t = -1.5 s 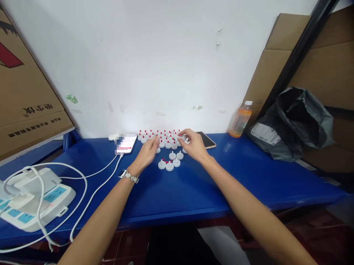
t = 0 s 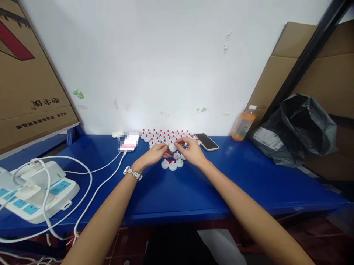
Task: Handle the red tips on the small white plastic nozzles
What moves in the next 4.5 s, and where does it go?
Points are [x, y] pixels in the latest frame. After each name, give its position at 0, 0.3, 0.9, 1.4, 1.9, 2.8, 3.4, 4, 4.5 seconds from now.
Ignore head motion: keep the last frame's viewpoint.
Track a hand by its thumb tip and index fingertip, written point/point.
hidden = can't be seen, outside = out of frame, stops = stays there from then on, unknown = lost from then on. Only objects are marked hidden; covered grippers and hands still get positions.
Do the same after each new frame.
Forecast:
white plastic nozzle: [172, 147] [164, 154] [163, 159] stops
white plastic nozzle: hidden hidden hidden hidden [178, 145] [178, 142] [176, 146] [175, 146] [170, 153]
left hand: [171, 147]/[171, 151] [161, 149]/[164, 149] [164, 156]/[164, 156] [167, 155]/[165, 154] [166, 156]/[165, 155] [169, 143]/[169, 144] [175, 144]/[175, 150] [172, 149]/[171, 154] [166, 145]/[165, 151]
right hand: [177, 145]/[174, 146] [167, 152]/[165, 153] [178, 153]/[174, 153] [185, 151]/[183, 152] [185, 156]/[182, 157] [180, 140]/[178, 138] [176, 148]/[174, 143] [176, 144]/[175, 144] [172, 146]/[172, 147]

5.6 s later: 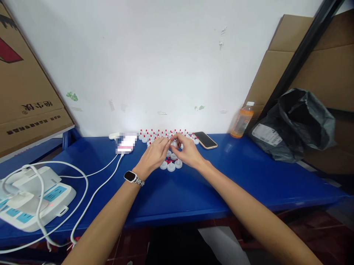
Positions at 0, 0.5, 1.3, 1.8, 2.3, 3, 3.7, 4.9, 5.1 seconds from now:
white plastic nozzle: [174, 144] [176, 144] [169, 154] [166, 155] stops
white plastic nozzle: hidden hidden hidden hidden [174, 141] [175, 146] [188, 136] [168, 149] hidden
left hand: [171, 144]/[170, 149] [170, 148]/[167, 155] [169, 150]/[171, 151] [168, 150]/[169, 150] [164, 147]/[164, 149] [172, 146]/[172, 149] [163, 136]/[162, 148] [162, 140]/[161, 142] [165, 137]/[165, 139]
right hand: [173, 147]/[170, 143] [177, 143]/[175, 141] [174, 151]/[174, 148] [178, 152]/[176, 151] [174, 140]/[175, 140] [174, 148]/[172, 144] [185, 138]/[182, 136] [168, 142]/[168, 140] [167, 147]/[165, 140]

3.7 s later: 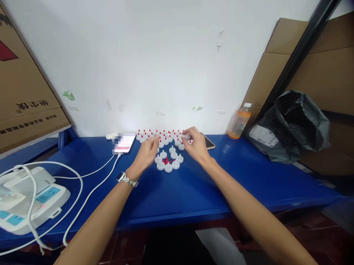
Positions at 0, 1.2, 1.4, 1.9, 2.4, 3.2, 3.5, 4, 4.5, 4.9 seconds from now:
white plastic nozzle: [186, 137] [166, 149] hidden hidden hidden hidden hidden hidden hidden hidden
white plastic nozzle: hidden [159, 144] [165, 142] [170, 142] [178, 141] hidden hidden hidden hidden hidden
white plastic nozzle: hidden hidden hidden hidden hidden hidden [160, 141] [172, 147] [182, 137] [173, 147]
left hand: [161, 136]/[160, 148] [159, 141]/[159, 142] [163, 137]/[163, 140] [165, 136]/[166, 145] [171, 151]/[170, 153] [157, 145]/[156, 149] [157, 146]/[156, 149] [168, 145]/[166, 147] [160, 136]/[160, 146] [164, 145]/[166, 149]
right hand: [183, 138]/[180, 136] [166, 143]/[166, 140] [165, 147]/[163, 140] [169, 145]/[167, 142] [178, 140]/[177, 140] [163, 140]/[165, 139] [160, 138]/[161, 138] [171, 149]/[170, 144] [180, 140]/[178, 137] [176, 143]/[175, 142]

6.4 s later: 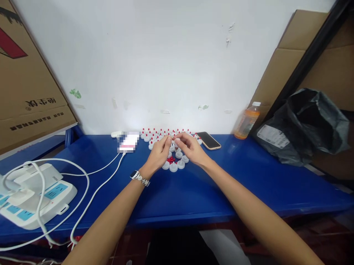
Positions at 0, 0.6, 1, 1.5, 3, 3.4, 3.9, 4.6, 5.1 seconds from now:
white plastic nozzle: [174, 141] [174, 140] [179, 147] hidden hidden hidden hidden hidden hidden
white plastic nozzle: hidden hidden hidden hidden [178, 145] [181, 144] [178, 146] [184, 151] [189, 145]
left hand: [172, 138]/[170, 147] [168, 135]/[167, 146] [176, 149]/[175, 152] [159, 142]/[160, 145] [175, 145]/[173, 144] [176, 141]/[176, 149] [174, 136]/[170, 148] [179, 141]/[176, 153] [165, 134]/[164, 145]
right hand: [176, 141]/[174, 142] [178, 138]/[177, 141] [182, 143]/[181, 142] [168, 139]/[168, 138] [178, 146]/[176, 143] [181, 145]/[178, 144] [179, 145]/[174, 144] [182, 152]/[185, 152] [185, 147]/[187, 146]

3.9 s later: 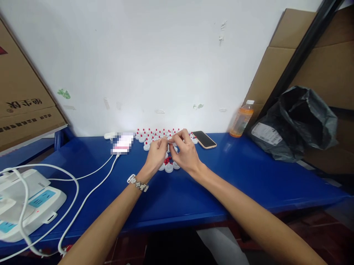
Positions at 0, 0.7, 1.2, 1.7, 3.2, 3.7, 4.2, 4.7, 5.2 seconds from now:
white plastic nozzle: [172, 146] [178, 152] [183, 145] [183, 150] hidden hidden hidden hidden hidden
white plastic nozzle: hidden hidden hidden hidden [178, 146] [189, 138] [183, 146] hidden hidden
white plastic nozzle: hidden hidden hidden hidden hidden hidden hidden [180, 139] [175, 148]
left hand: [168, 136]/[164, 148] [173, 141]/[170, 153] [159, 134]/[157, 146] [173, 154]/[172, 156] [174, 148]/[172, 150] [168, 142]/[165, 151] [173, 153]/[172, 155] [172, 151]/[171, 156] [172, 148]/[170, 152]
right hand: [173, 145]/[168, 145] [176, 152]/[179, 153] [180, 147]/[182, 146] [181, 150]/[181, 150] [177, 150]/[174, 145] [188, 140]/[187, 136] [182, 145]/[181, 145] [179, 137]/[180, 138] [174, 150]/[170, 148]

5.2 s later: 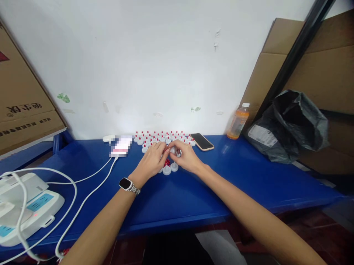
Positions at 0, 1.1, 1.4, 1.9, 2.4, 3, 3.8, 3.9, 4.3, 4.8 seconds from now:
white plastic nozzle: hidden hidden hidden [172, 137] [174, 150] [183, 142] hidden hidden hidden hidden
white plastic nozzle: hidden hidden hidden hidden hidden hidden hidden hidden [159, 141] [171, 146]
small red tip: hidden hidden hidden hidden hidden hidden hidden hidden [158, 137] [165, 146]
left hand: [170, 150]/[169, 154] [167, 155]/[169, 157] [167, 154]/[168, 157] [165, 151]/[166, 154] [170, 150]/[169, 154] [170, 155]/[171, 159] [155, 150]/[158, 153] [155, 149]/[158, 153] [155, 149]/[157, 153] [166, 147]/[164, 149]
right hand: [172, 153]/[168, 150] [175, 142]/[177, 143] [174, 142]/[175, 143] [170, 135]/[170, 135] [171, 152]/[169, 149] [180, 139]/[179, 138] [163, 142]/[163, 143] [163, 143]/[164, 144] [158, 140]/[159, 141] [170, 148]/[168, 145]

